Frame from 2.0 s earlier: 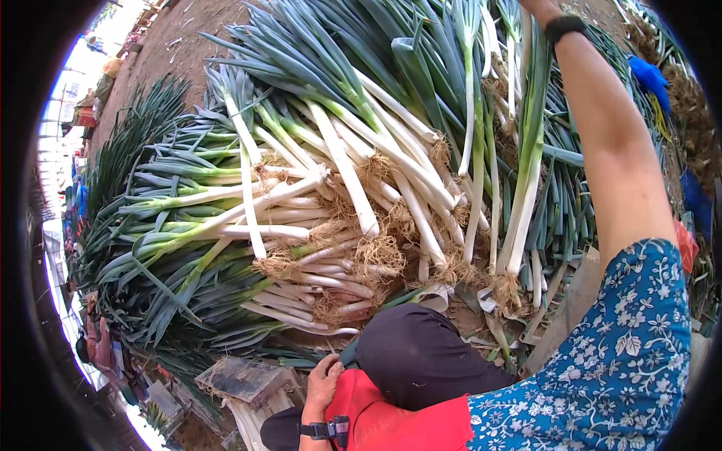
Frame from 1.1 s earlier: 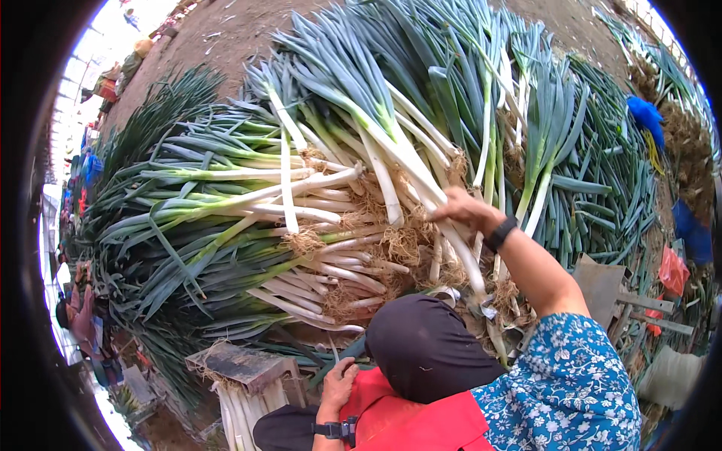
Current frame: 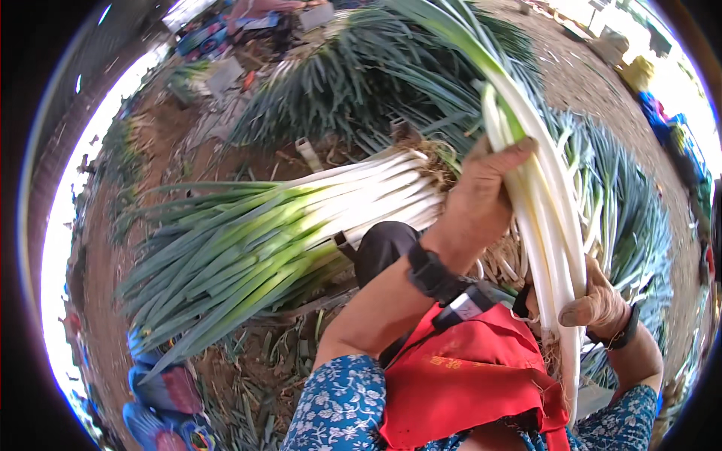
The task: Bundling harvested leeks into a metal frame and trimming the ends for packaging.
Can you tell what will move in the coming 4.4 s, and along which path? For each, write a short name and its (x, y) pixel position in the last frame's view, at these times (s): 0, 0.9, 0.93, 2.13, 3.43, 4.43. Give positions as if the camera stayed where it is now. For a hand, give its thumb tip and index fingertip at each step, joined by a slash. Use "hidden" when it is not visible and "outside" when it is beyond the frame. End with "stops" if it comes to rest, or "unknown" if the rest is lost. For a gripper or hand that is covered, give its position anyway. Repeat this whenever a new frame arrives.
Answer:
bunch of long white-stemmed leeks: (532, 180) (292, 231) (292, 232) (307, 210) (306, 204) (300, 224)
left hand: (523, 156)/(523, 136) (290, 262)/(286, 237) (283, 264)/(279, 240) (267, 194)/(266, 188) (276, 197)/(271, 189) (268, 235)/(267, 224)
right hand: (557, 324)/(530, 271) (385, 210)/(370, 185) (383, 211)/(368, 184) (379, 160)/(380, 160) (380, 163)/(383, 163) (369, 212)/(372, 205)

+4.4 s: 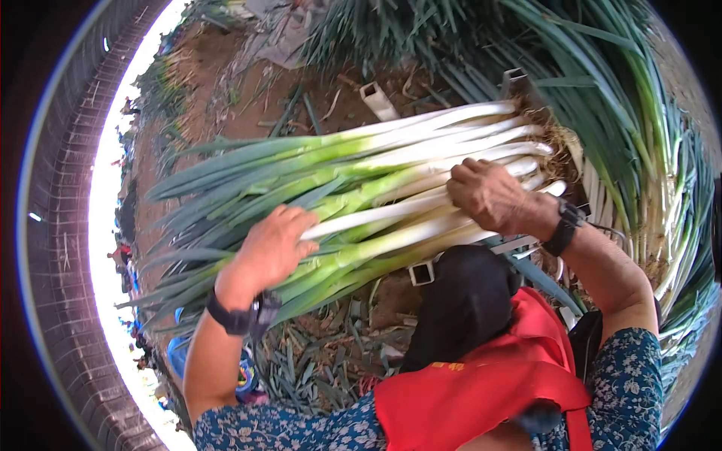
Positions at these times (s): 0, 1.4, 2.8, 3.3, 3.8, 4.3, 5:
bunch of long white-stemmed leeks: (361, 214) (391, 226) (372, 131) (372, 131) (374, 124) (385, 129) (400, 130)
left hand: (315, 240)/(313, 221) (345, 271)/(344, 232) (334, 155)/(327, 146) (332, 145)/(329, 144) (329, 148)/(330, 136) (342, 156)/(339, 137) (374, 148)/(362, 143)
right hand: (459, 207)/(464, 198) (507, 214)/(504, 189) (445, 116)/(460, 110) (450, 128)/(450, 109) (472, 123)/(469, 107) (465, 127)/(463, 114) (454, 127)/(450, 125)

